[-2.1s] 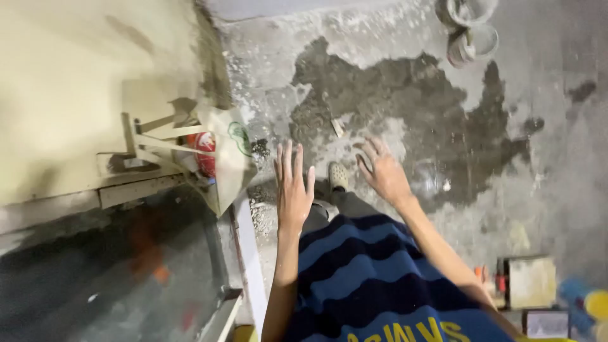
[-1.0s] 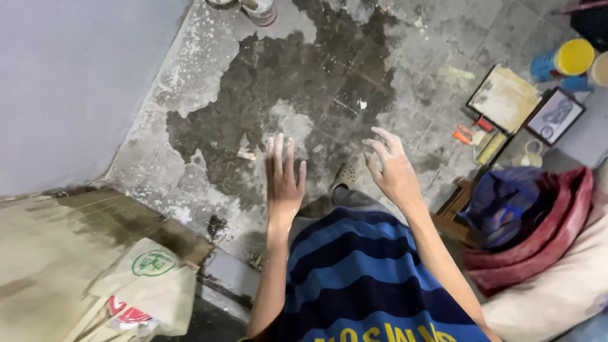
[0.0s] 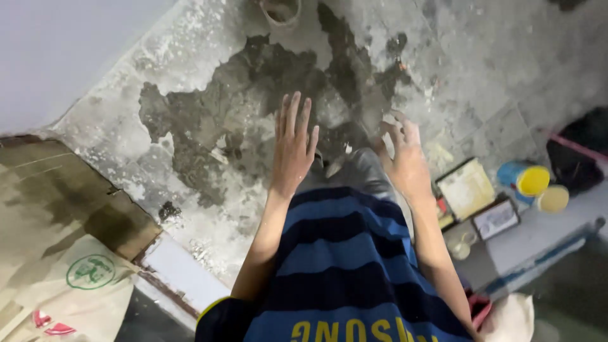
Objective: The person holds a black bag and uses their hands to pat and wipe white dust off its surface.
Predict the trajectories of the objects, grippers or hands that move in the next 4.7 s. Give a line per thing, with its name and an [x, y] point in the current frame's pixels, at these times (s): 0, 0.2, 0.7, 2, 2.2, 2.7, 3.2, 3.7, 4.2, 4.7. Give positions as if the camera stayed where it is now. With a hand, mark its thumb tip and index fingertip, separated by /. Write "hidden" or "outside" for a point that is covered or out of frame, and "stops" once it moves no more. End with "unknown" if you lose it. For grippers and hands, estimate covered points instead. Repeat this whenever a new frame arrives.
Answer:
small paint can with a wooden-handled trowel: [280, 10] [280, 10] [280, 10] [280, 10] [291, 5] outside outside outside outside outside
left hand: [316, 128]/[307, 100] [307, 91]/[294, 61] [301, 6]/outside [287, 20]/[278, 32] [298, 23]/[288, 32] [298, 17]/[291, 21] outside outside outside outside
right hand: [377, 144]/[383, 124] [378, 93]/[381, 73] outside outside outside outside outside outside outside outside

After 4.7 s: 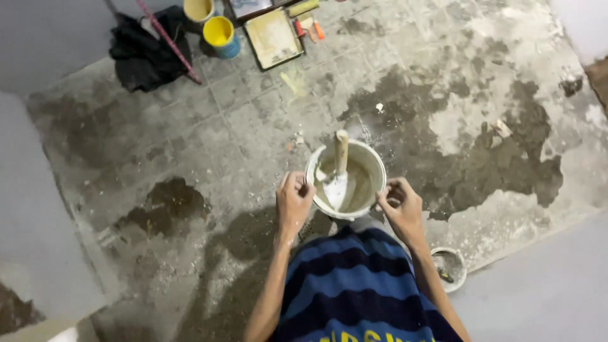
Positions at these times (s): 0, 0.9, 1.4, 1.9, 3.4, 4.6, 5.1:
small paint can with a wooden-handled trowel: [346, 180] [440, 231] [480, 230] [409, 166] outside [234, 59] [231, 56]
left hand: [310, 186]/[306, 180] [398, 222]/[397, 214] [439, 231]/[436, 224] [380, 181]/[376, 176] [211, 25]/[206, 23] [226, 69]/[224, 70] [226, 68]/[219, 66]
right hand: [377, 191]/[383, 184] [465, 256]/[471, 251] [508, 250]/[512, 241] [439, 184]/[441, 176] outside [253, 63]/[256, 61] [254, 66]/[254, 59]

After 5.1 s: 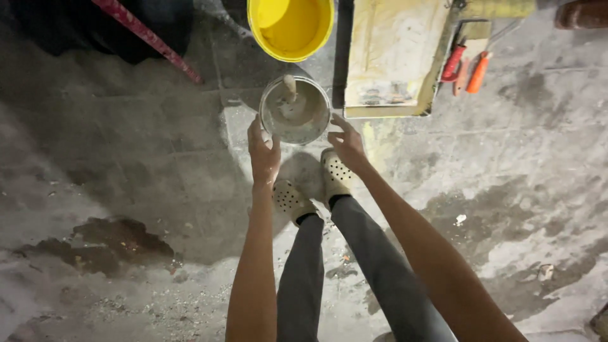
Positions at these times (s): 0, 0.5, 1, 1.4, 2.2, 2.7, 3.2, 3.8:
left hand: [276, 134]/[261, 114] [279, 206]/[256, 173] unknown
right hand: [330, 136]/[334, 113] [351, 201]/[362, 164] unknown

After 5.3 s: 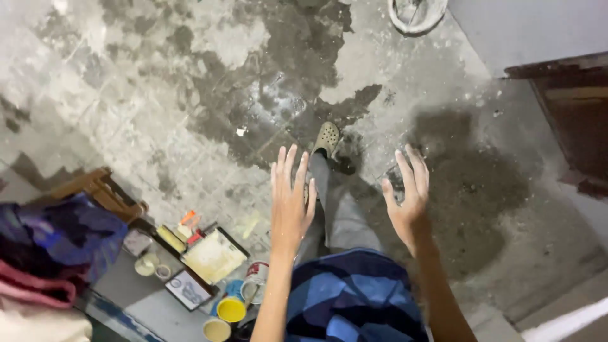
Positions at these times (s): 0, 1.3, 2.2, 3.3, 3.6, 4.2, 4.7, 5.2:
white plaster bucket with a black and yellow scraper: [417, 11] [417, 11] [415, 4] outside outside outside outside outside
left hand: [312, 182]/[306, 153] outside [394, 13]/[382, 11] outside outside outside [197, 33]/[202, 51] [21, 126]/[39, 131]
right hand: [385, 179]/[399, 150] outside [438, 6]/outside outside outside outside outside outside

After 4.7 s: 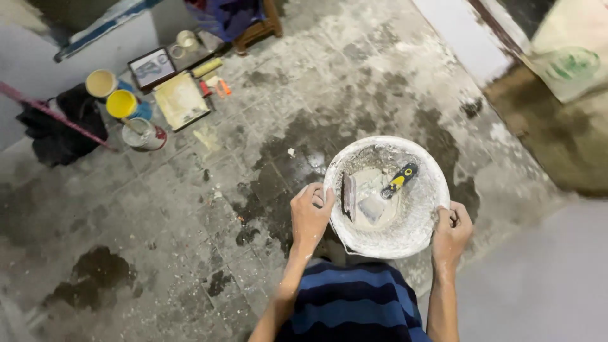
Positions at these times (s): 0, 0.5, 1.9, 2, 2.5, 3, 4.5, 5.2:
white plaster bucket with a black and yellow scraper: [387, 197] [355, 76] outside outside outside [237, 43] [245, 56] [245, 56]
left hand: [331, 190]/[324, 188] [302, 92]/[299, 97] outside outside [182, 3]/[184, 13] [216, 58]/[218, 67] [223, 65]/[218, 64] outside
right hand: [441, 208]/[439, 208] [410, 75]/[407, 78] outside outside outside [266, 40]/[269, 45] [247, 48]/[247, 50] outside

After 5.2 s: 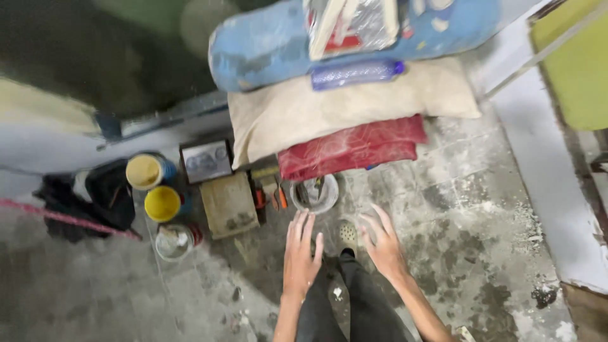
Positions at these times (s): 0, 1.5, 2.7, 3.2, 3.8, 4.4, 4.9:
small dusty scrub brush: [465, 334] [465, 334] [465, 334] [465, 334] [462, 338] outside outside
left hand: [319, 233]/[310, 212] outside outside outside [484, 332]/[499, 335] [486, 332]/[496, 333] outside
right hand: [364, 231]/[362, 215] outside outside outside [464, 337]/outside [464, 334]/outside outside

